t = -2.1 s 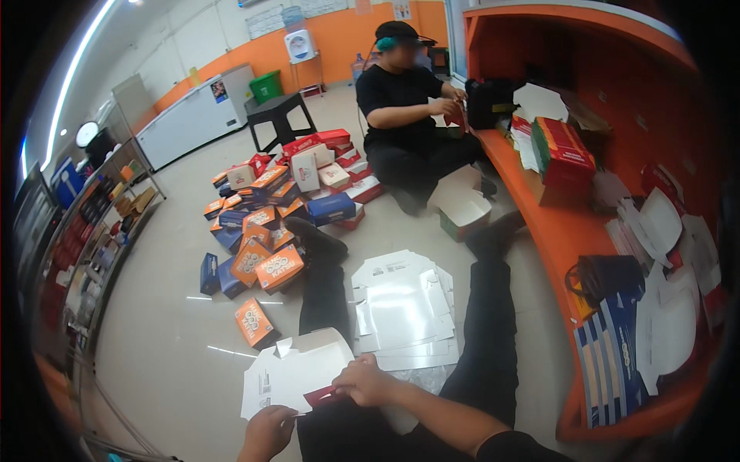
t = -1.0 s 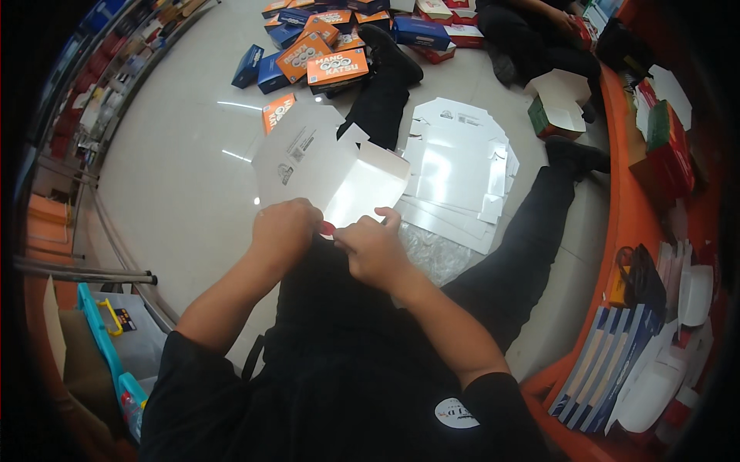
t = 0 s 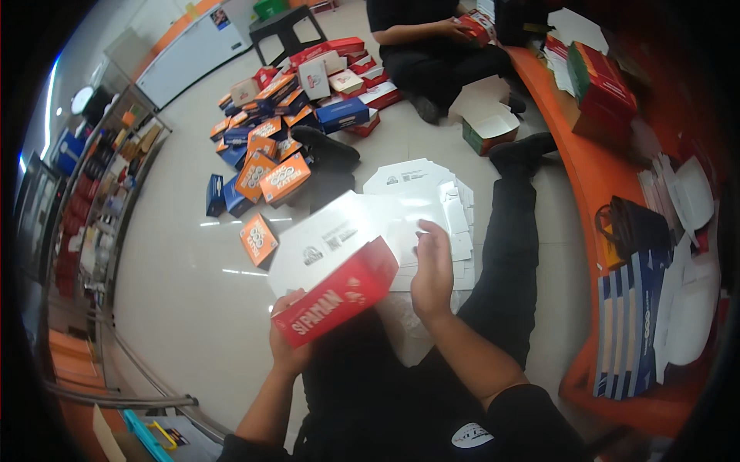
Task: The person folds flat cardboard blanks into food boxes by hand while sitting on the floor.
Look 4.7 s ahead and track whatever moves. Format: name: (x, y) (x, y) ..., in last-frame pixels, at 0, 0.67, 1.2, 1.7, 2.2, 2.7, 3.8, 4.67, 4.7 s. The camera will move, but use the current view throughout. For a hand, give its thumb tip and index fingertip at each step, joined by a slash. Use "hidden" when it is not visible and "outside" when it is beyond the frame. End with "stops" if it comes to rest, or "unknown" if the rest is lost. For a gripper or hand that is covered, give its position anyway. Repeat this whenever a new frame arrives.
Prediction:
red and white cardboard food box: (333, 277) (339, 268) (355, 286) (354, 288) (372, 288) hidden hidden hidden hidden
red and white cardboard food box: (421, 208) (421, 208) (421, 208) (421, 208) (421, 208) (421, 208) (418, 223) (431, 229) (430, 230)
left hand: (321, 320)/(299, 297) (330, 317)/(316, 289) (344, 307)/(327, 284) (349, 312)/(331, 292) (344, 298)/(332, 272) (394, 259)/(373, 233) (405, 262)/(392, 236) (397, 257)/(380, 238) (397, 256)/(381, 237)
right hand: (429, 236)/(428, 220) (393, 241)/(384, 225) (357, 273)/(360, 255) (356, 284)/(359, 263) (364, 305)/(362, 268) (642, 218)/(684, 204) (445, 253)/(446, 238) (466, 254)/(483, 241) (465, 254)/(482, 240)

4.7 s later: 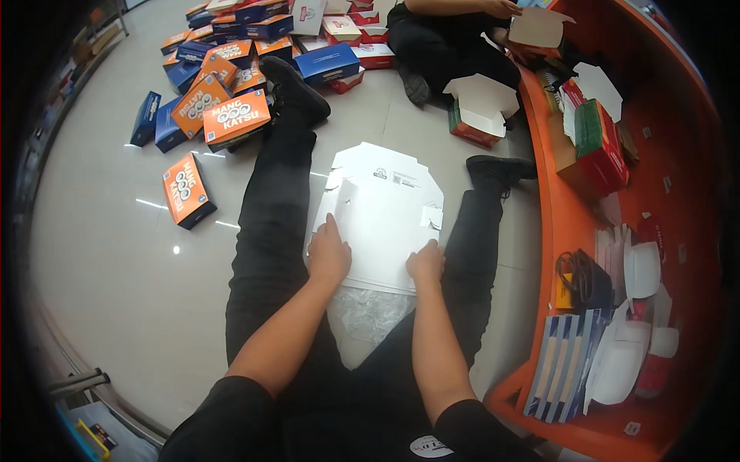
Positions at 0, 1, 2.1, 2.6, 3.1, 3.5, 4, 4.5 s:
red and white cardboard food box: (380, 217) (383, 220) (379, 220) (365, 209) (366, 227) (374, 245) (377, 257) (381, 260)
left hand: (343, 242)/(328, 216) (360, 261)/(353, 230) (364, 271)/(358, 244) (388, 253)/(384, 240) (365, 241)/(374, 229) (378, 276)/(390, 249) (382, 298)/(399, 257) (385, 296)/(397, 259)
right hand: (413, 252)/(432, 242) (406, 251)/(430, 227) (395, 249)/(411, 233) (385, 268)/(386, 260) (397, 323)/(396, 307) (393, 323)/(395, 305) (392, 326)/(399, 304) (389, 321)/(399, 305)

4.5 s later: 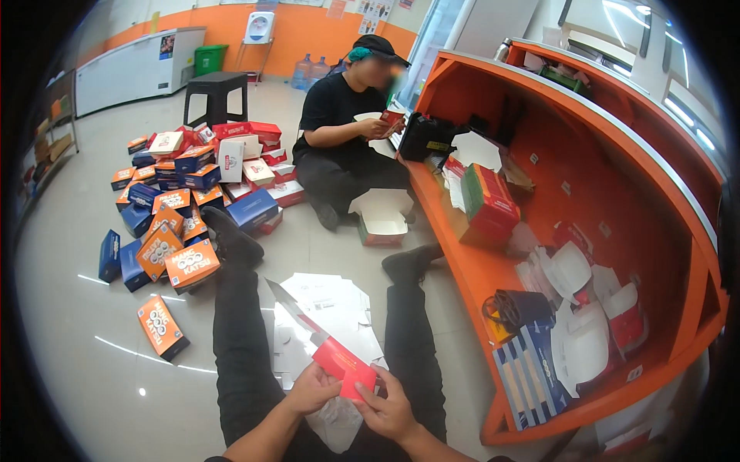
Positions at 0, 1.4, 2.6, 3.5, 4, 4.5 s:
red and white cardboard food box: (333, 356) (329, 365) (253, 400) (239, 416) (241, 426) (242, 425)
left hand: (344, 380)/(344, 351) (347, 393)/(340, 369) (337, 446)/(320, 410) (271, 443)/(269, 433) (274, 443)/(269, 436) (258, 437)/(262, 433)
right hand: (354, 396)/(356, 381) (354, 406)/(356, 387) (338, 409)/(327, 386) (535, 342)/(533, 334) (306, 439)/(294, 422) (310, 454)/(303, 450)

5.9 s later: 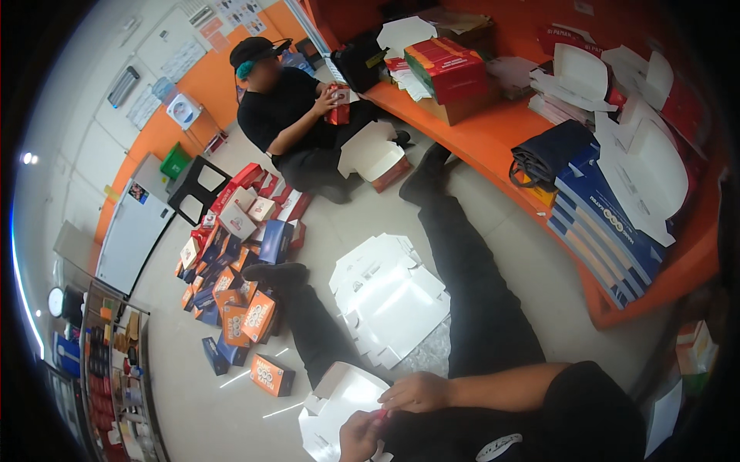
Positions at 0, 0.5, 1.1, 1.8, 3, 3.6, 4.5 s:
red and white cardboard food box: (345, 410) (342, 409) (346, 410) (345, 412) (310, 399) (312, 399) (315, 393)
left hand: (379, 418)/(382, 413) (381, 421)/(386, 416) (386, 418)/(389, 414) (380, 459)/(367, 440) (333, 427)/(336, 428) (340, 430)/(343, 427) (350, 426)/(351, 426)
right hand: (394, 408)/(387, 404) (397, 407)/(388, 406) (400, 416)/(392, 413) (396, 397)/(396, 392) (362, 418)/(362, 418) (361, 416)/(361, 414) (362, 423)/(361, 421)

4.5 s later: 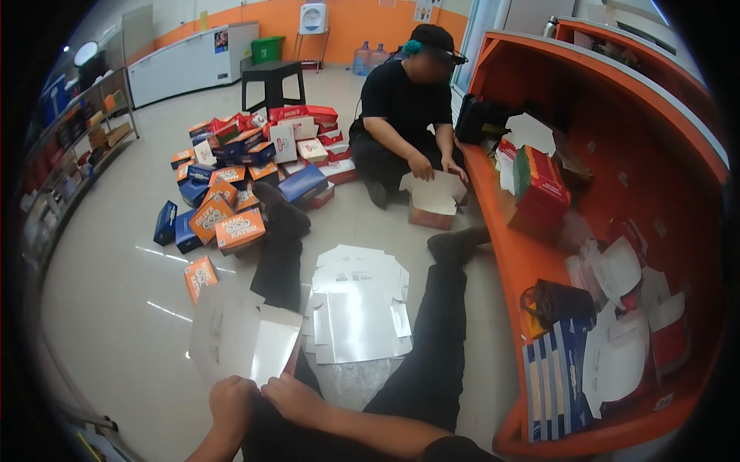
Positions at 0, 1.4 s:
red and white cardboard food box: (246, 337) (301, 325)
left hand: (254, 388)/(255, 389) (279, 364)/(277, 334)
right hand: (268, 394)/(268, 391) (367, 305)/(364, 294)

